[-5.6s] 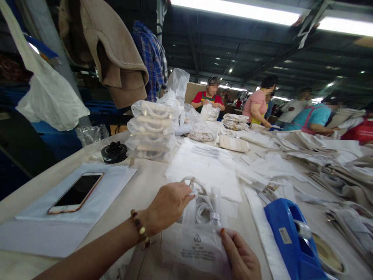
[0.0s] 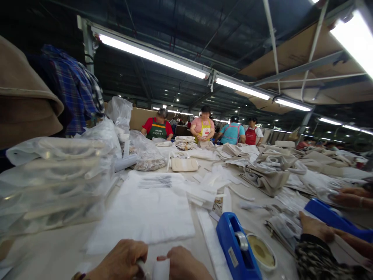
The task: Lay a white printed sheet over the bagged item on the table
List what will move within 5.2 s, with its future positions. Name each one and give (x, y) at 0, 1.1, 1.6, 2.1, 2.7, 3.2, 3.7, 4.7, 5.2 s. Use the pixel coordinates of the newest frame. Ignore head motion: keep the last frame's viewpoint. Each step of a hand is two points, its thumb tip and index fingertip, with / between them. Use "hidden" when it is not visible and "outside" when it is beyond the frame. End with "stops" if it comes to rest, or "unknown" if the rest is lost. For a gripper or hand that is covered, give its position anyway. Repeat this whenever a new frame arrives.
plastic-wrapped beige handbag: (159, 271) outside stops
left hand: (130, 271)/(138, 267) (93, 243)/(98, 245) (107, 250)/(107, 246) (114, 238)/(115, 243) (135, 235)/(138, 224) (147, 225)/(143, 224) (141, 226)/(141, 225) (114, 221)/(119, 222) (91, 221)/(88, 226)
right hand: (160, 256)/(164, 263) (215, 224)/(219, 233) (164, 235)/(153, 233) (164, 231)/(157, 236) (152, 224)/(161, 220) (151, 226)/(157, 223) (149, 226)/(159, 222) (176, 221)/(169, 226) (183, 225)/(182, 219)

